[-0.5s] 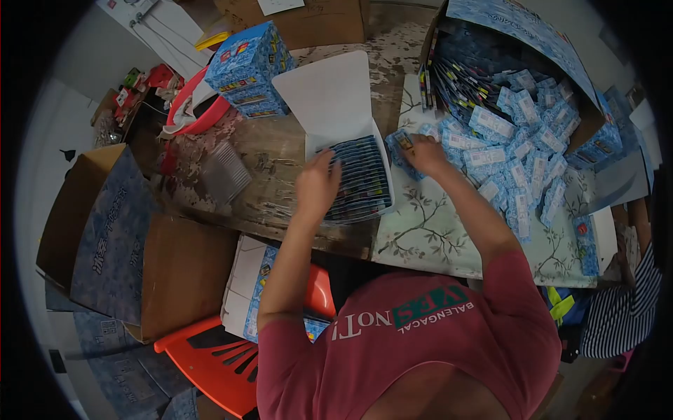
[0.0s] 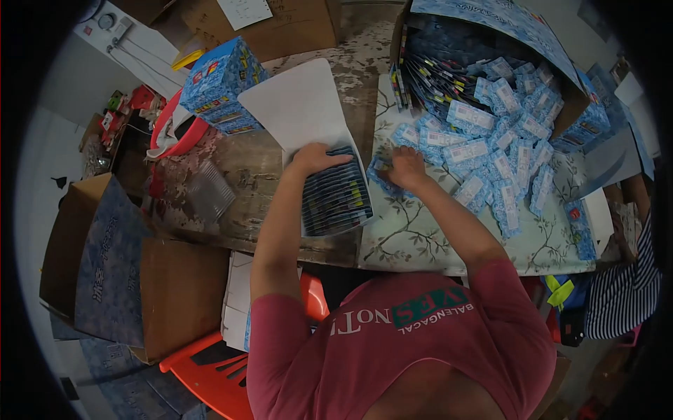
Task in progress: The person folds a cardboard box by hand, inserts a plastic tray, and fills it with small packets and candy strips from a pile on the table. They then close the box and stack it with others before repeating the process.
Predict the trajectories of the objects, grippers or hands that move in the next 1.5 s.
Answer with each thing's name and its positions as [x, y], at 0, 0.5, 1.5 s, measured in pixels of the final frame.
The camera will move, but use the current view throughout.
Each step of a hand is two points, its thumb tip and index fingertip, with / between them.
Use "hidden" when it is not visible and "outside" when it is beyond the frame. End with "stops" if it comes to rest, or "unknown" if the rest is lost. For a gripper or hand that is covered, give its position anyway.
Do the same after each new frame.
open white-lined cardboard box of packets: [322, 164] [325, 178] [325, 173]
bunch of blue candy strips: [388, 176] [380, 131] [326, 164]
left hand: [348, 158]/[326, 156] [335, 173]/[319, 161] [307, 169]/[309, 170]
right hand: [387, 171]/[399, 153] [389, 126]/[391, 114] [336, 159]/[347, 153]

